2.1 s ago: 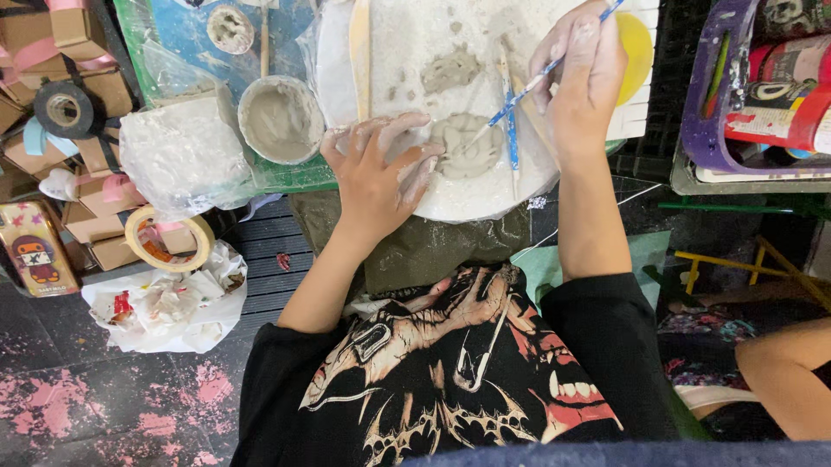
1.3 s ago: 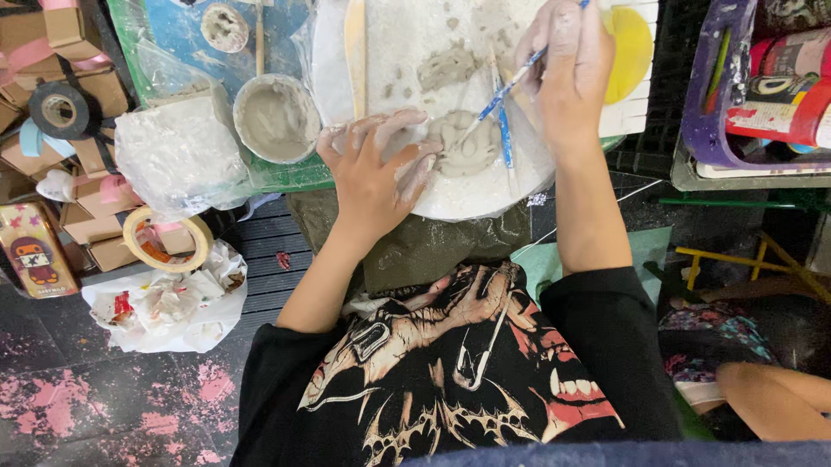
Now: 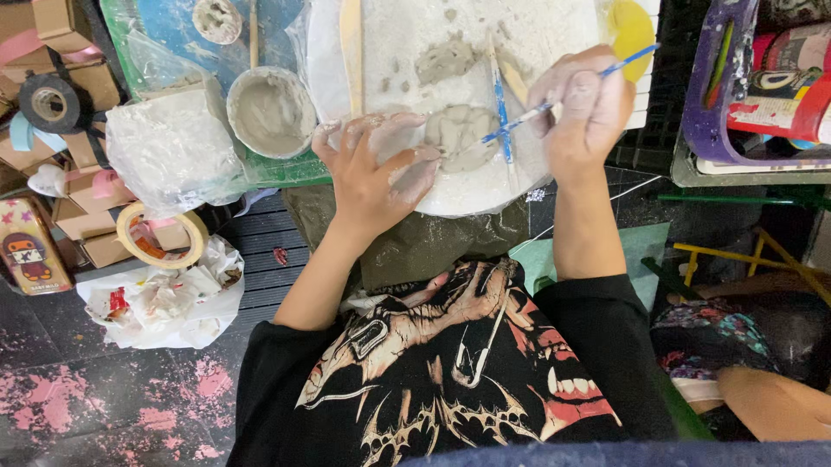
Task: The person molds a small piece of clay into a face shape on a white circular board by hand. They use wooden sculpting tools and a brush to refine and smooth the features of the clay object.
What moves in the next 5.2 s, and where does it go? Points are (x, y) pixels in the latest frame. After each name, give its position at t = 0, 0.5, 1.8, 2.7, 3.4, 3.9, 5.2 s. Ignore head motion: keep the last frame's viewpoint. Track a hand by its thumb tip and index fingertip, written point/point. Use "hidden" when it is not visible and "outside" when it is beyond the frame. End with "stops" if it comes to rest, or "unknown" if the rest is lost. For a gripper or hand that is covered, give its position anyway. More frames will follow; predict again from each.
thin blue paintbrush: (553, 102) (549, 119) (507, 220) (524, 207) (540, 193) (559, 190) (580, 184)
right hand: (584, 76)/(560, 85) (587, 99)/(566, 107) (525, 229)/(535, 231) (556, 230)/(553, 213) (582, 209)/(574, 198) (609, 212)/(594, 196) (625, 204)/(612, 192)

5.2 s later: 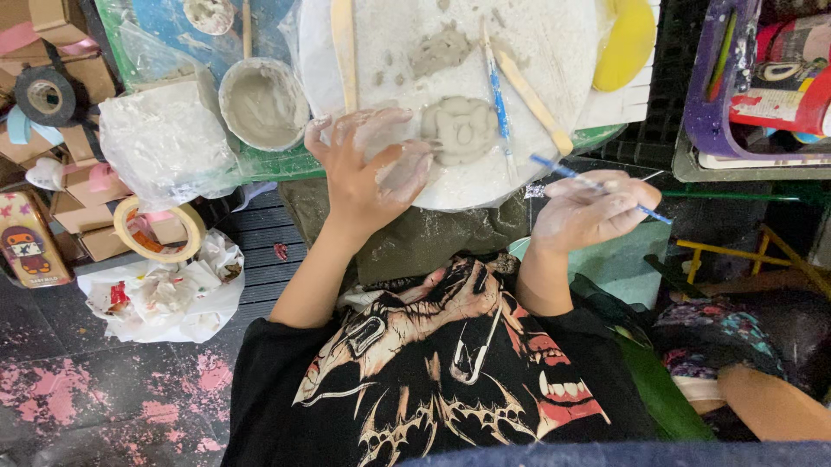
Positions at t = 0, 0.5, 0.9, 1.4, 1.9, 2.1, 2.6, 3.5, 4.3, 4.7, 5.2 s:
thin blue paintbrush: (582, 179) (557, 171) (548, 169) (546, 163) (556, 159) (546, 157) (545, 166) (570, 166) (556, 169) (554, 170) (614, 162)
left hand: (421, 162)/(410, 156) (419, 151)/(419, 142) (423, 148)/(414, 145) (422, 149)/(414, 143) (425, 160)/(413, 151) (427, 158)/(415, 151) (425, 159)/(414, 154) (427, 162)/(417, 147) (425, 157)/(419, 154) (426, 157)/(420, 154) (414, 161)/(407, 151)
right hand: (628, 200)/(614, 187) (612, 175)/(598, 171) (597, 174)/(589, 168) (593, 167)/(587, 160) (602, 158)/(593, 154) (591, 155)/(587, 149) (582, 177)/(582, 163) (609, 175)/(599, 161) (588, 176)/(581, 165) (591, 177)/(582, 166) (636, 172)/(629, 167)

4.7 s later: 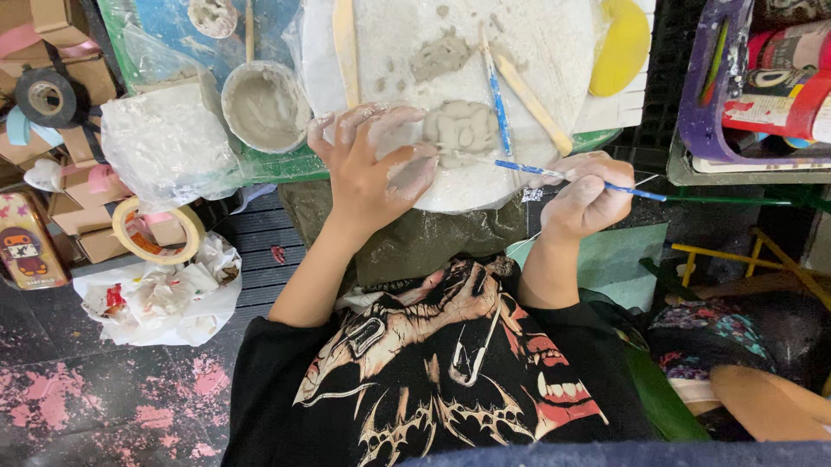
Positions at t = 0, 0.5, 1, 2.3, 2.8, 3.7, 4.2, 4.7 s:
thin blue paintbrush: (556, 174) (615, 165) (363, 164) (381, 98) stops
blue brush with white clay-coated ends: (497, 106) (497, 106) (497, 106) (567, 148) (514, 201) (551, 209) (545, 197) (549, 192)
left hand: (428, 161)/(422, 158) (416, 164)/(410, 155) (368, 133)/(355, 130) (422, 161)/(416, 151) (425, 157)/(419, 149) (453, 159)/(444, 149) (456, 153)/(450, 146) (455, 153)/(451, 147)
right hand: (592, 180)/(583, 170) (635, 175)/(628, 171) (508, 156)/(519, 156) (549, 171)/(561, 149) (507, 200)/(522, 193) (521, 185)/(532, 179) (512, 178)/(520, 173) (517, 173)/(523, 169)

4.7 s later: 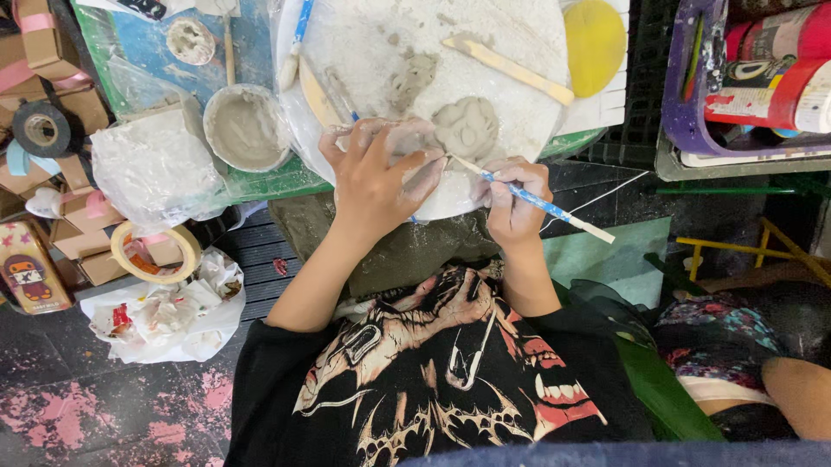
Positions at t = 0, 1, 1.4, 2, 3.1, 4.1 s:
blue brush with white clay-coated ends: (530, 197) (544, 178) (541, 187) (552, 185) (546, 192) (565, 179)
right hand: (499, 179)/(505, 174) (510, 165)/(515, 160) (509, 173)/(514, 167) (514, 172)/(519, 165) (513, 178)/(517, 172) (524, 170)/(526, 162)

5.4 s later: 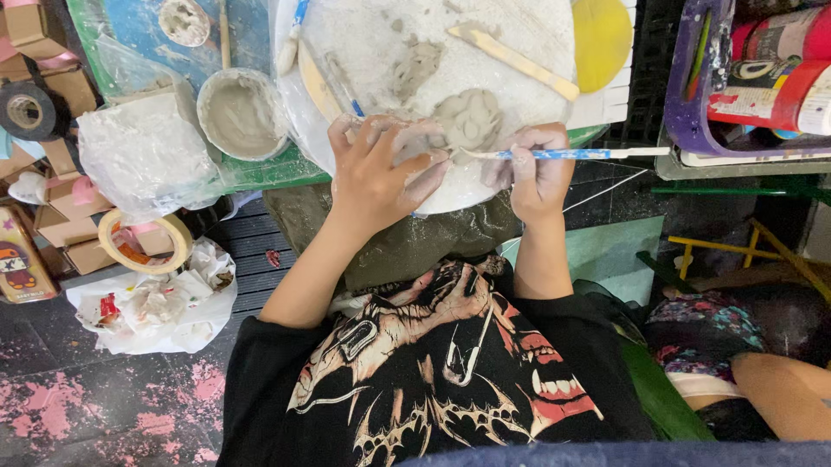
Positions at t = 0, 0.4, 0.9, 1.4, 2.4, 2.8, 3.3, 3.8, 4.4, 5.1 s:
blue brush with white clay-coated ends: (566, 154) (568, 173) (534, 203) (540, 200) (542, 197) (548, 193) (563, 186) (552, 194) (508, 214) (512, 204)
right hand: (520, 146)/(525, 144) (523, 163)/(528, 156) (497, 184)/(507, 180) (501, 182)/(508, 176) (501, 178)/(509, 173) (516, 180)/(526, 170) (532, 163)/(541, 156) (522, 167)/(533, 162) (492, 175)/(506, 177) (497, 170)/(507, 169)

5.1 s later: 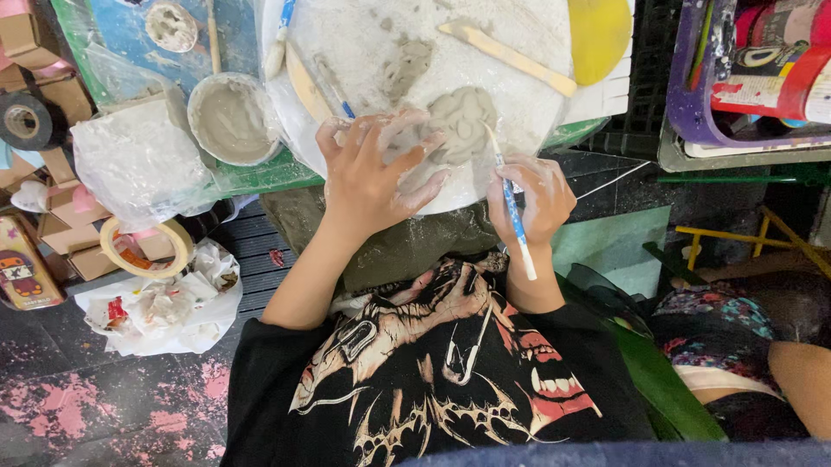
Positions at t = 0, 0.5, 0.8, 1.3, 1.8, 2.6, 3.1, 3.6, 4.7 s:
blue brush with white clay-coated ends: (510, 204) (524, 205) (529, 204) (532, 207) (532, 207) (549, 193) (563, 195) (537, 222) (533, 206)
left hand: (438, 172)/(427, 144) (438, 170)/(430, 141) (438, 171)/(428, 144) (439, 173)/(426, 147) (437, 172)/(423, 150) (436, 170)/(422, 149) (435, 171)/(419, 155) (443, 204)/(431, 198) (393, 90)/(382, 75)
right hand: (494, 169)/(505, 168) (499, 167)/(514, 169) (498, 164)/(513, 165) (497, 166)/(511, 167) (501, 170)/(514, 171) (519, 167)/(529, 164) (535, 181)/(544, 173) (496, 210)/(500, 204) (496, 184)/(507, 179)

